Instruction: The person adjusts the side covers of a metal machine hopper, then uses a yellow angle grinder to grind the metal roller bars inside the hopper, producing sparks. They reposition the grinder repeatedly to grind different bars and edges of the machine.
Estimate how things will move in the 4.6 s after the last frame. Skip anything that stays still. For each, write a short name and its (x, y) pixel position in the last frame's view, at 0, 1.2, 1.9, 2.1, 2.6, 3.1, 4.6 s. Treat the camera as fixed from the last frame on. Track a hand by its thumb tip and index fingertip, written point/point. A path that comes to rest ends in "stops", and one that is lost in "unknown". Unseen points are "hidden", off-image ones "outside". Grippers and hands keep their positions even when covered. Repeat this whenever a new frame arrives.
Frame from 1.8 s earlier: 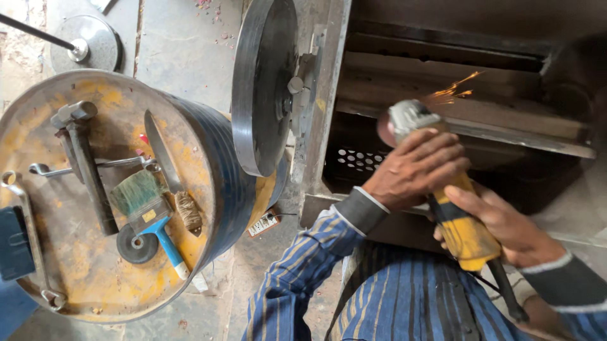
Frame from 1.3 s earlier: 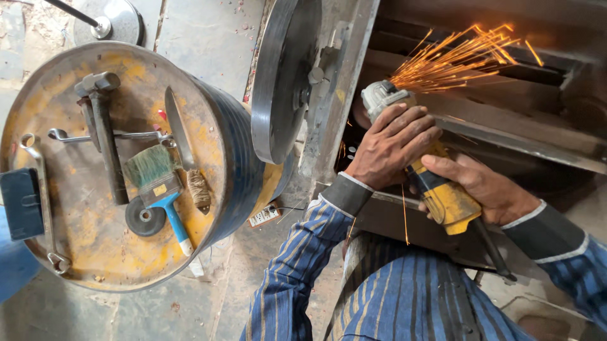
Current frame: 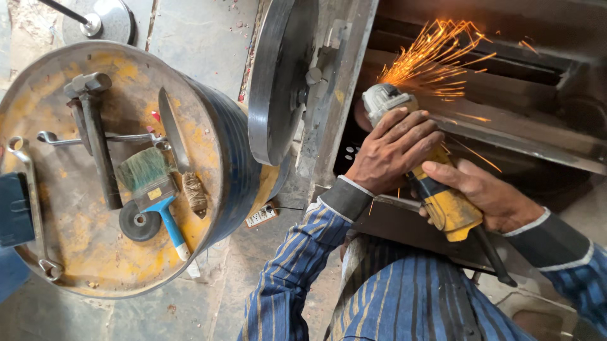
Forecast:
yellow angle grinder: (424, 163) (423, 161) (462, 195) (442, 183) (444, 191) (438, 193) (446, 200)
left hand: (419, 154)/(439, 130) (420, 149)/(437, 126) (460, 190)/(488, 169) (439, 173)/(463, 153) (443, 183)/(469, 162) (439, 184)/(464, 165) (446, 194)/(473, 174)
right hand: (430, 165)/(419, 174) (430, 162)/(419, 153) (473, 203)/(461, 209) (454, 192)/(437, 181) (453, 201)/(444, 188) (445, 203)/(433, 197) (453, 211)/(444, 200)

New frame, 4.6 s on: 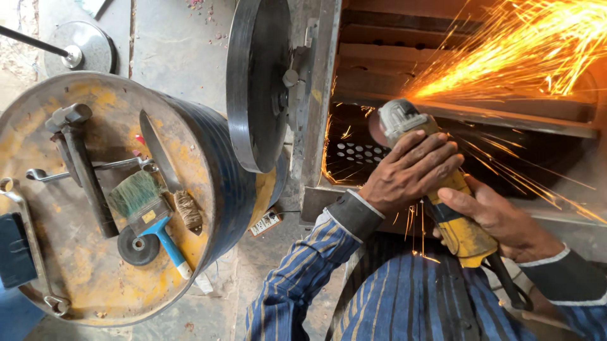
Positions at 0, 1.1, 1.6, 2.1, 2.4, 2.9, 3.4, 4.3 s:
yellow angle grinder: (438, 182) (446, 186) (460, 195) (485, 205) (454, 193) (463, 201) (497, 211) (542, 219)
left hand: (437, 175)/(461, 152) (444, 180)/(470, 156) (460, 191)/(490, 169) (485, 201)/(520, 181) (458, 184)/(486, 165) (461, 194)/(492, 175) (495, 204)/(531, 188) (539, 215)/(585, 202)
right hand: (446, 192)/(438, 182) (455, 196)/(443, 181) (468, 207)/(455, 201) (492, 218)/(479, 210) (463, 207)/(449, 196) (468, 214)/(459, 187) (507, 222)/(489, 199) (548, 232)/(524, 221)

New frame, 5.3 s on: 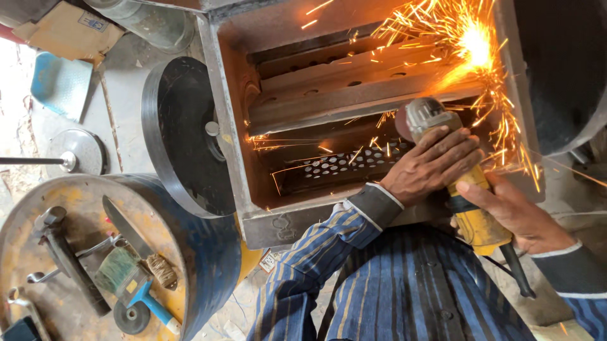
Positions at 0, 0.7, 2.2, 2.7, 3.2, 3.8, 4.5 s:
yellow angle grinder: (458, 175) (446, 172) (412, 172) (419, 177) (398, 170) stops
left hand: (453, 173)/(481, 148) (441, 170)/(468, 145) (407, 162)/(426, 136) (414, 171)/(433, 145) (392, 163)/(407, 137) (403, 166)/(419, 139) (399, 165)/(414, 139)
right hand: (472, 196)/(458, 176) (453, 186)/(445, 168) (418, 179)/(413, 172) (425, 188)/(422, 178) (407, 179)/(404, 173) (417, 179)/(410, 173) (414, 184)/(401, 181)

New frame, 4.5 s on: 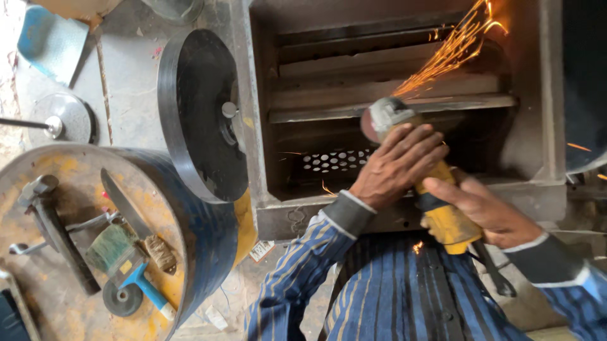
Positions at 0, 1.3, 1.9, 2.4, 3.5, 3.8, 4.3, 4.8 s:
yellow angle grinder: (426, 175) (396, 174) (501, 176) (379, 161) (391, 161) (352, 144) (403, 145) (364, 141)
left hand: (423, 168)/(444, 143) (390, 167)/(412, 140) (500, 168)/(537, 148) (373, 152)/(392, 125) (385, 158)/(401, 125) (343, 149)/(348, 106) (400, 169)/(394, 108) (362, 141)/(356, 102)
right hand: (438, 189)/(420, 185) (413, 181)/(400, 183) (519, 183)/(493, 191) (387, 161)/(378, 174) (405, 160)/(392, 174) (364, 134)/(354, 157) (423, 136)/(420, 171) (386, 129)/(384, 156)

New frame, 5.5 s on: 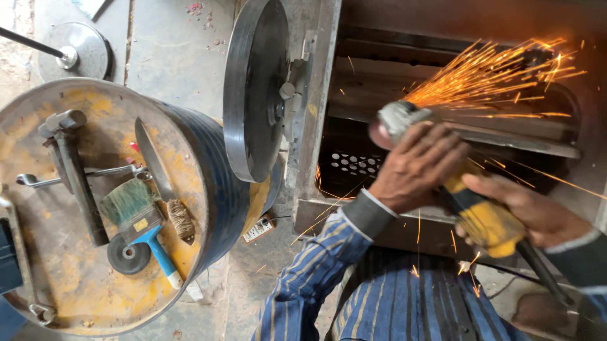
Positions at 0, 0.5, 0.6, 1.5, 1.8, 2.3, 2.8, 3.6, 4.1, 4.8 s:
yellow angle grinder: (450, 180) (442, 173) (463, 183) (438, 187) (460, 199) (425, 180) (445, 195) (458, 207) (483, 224) (505, 229)
left hand: (445, 191)/(463, 144) (436, 166)/(453, 132) (459, 175)/(481, 146) (434, 176)/(455, 152) (457, 187)/(486, 166) (421, 173)/(442, 146) (442, 185)/(467, 162) (455, 198)/(485, 179) (475, 214)/(509, 197) (509, 224)/(547, 212)
right hand: (468, 179)/(456, 205) (460, 172)/(449, 193) (484, 182)/(467, 193) (455, 190)/(444, 197) (479, 204)/(460, 208) (443, 187)/(426, 185) (463, 200)/(444, 190) (473, 216)/(458, 210) (514, 281)/(486, 237) (517, 244)/(502, 225)

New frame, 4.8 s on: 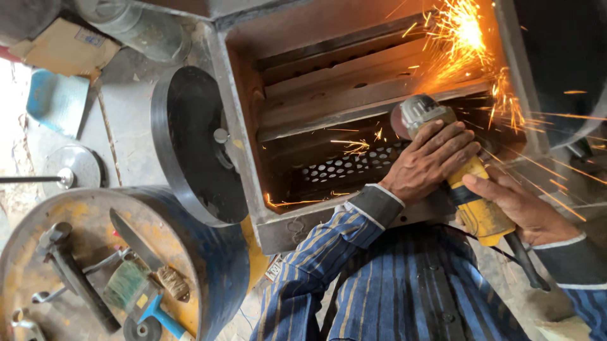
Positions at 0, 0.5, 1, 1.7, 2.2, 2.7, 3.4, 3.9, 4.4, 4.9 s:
yellow angle grinder: (455, 170) (493, 172) (485, 163) (505, 156) (496, 163) (487, 171) (505, 164) (509, 159) (509, 168) (492, 169)
left hand: (454, 165)/(478, 140) (490, 167)/(524, 143) (475, 159)/(510, 134) (492, 153)/(530, 124) (486, 160)/(524, 137) (470, 171)/(511, 144) (495, 161)/(537, 133) (498, 155)/(537, 125) (504, 164)/(540, 140) (477, 168)/(517, 142)
right hand: (470, 180)/(458, 168) (503, 179)/(493, 176) (496, 175)/(482, 175) (521, 157)/(498, 177) (512, 172)/(492, 182) (500, 185)/(486, 186) (520, 170)/(498, 183) (525, 161)/(499, 180) (522, 177)/(506, 179) (518, 224)/(499, 189)

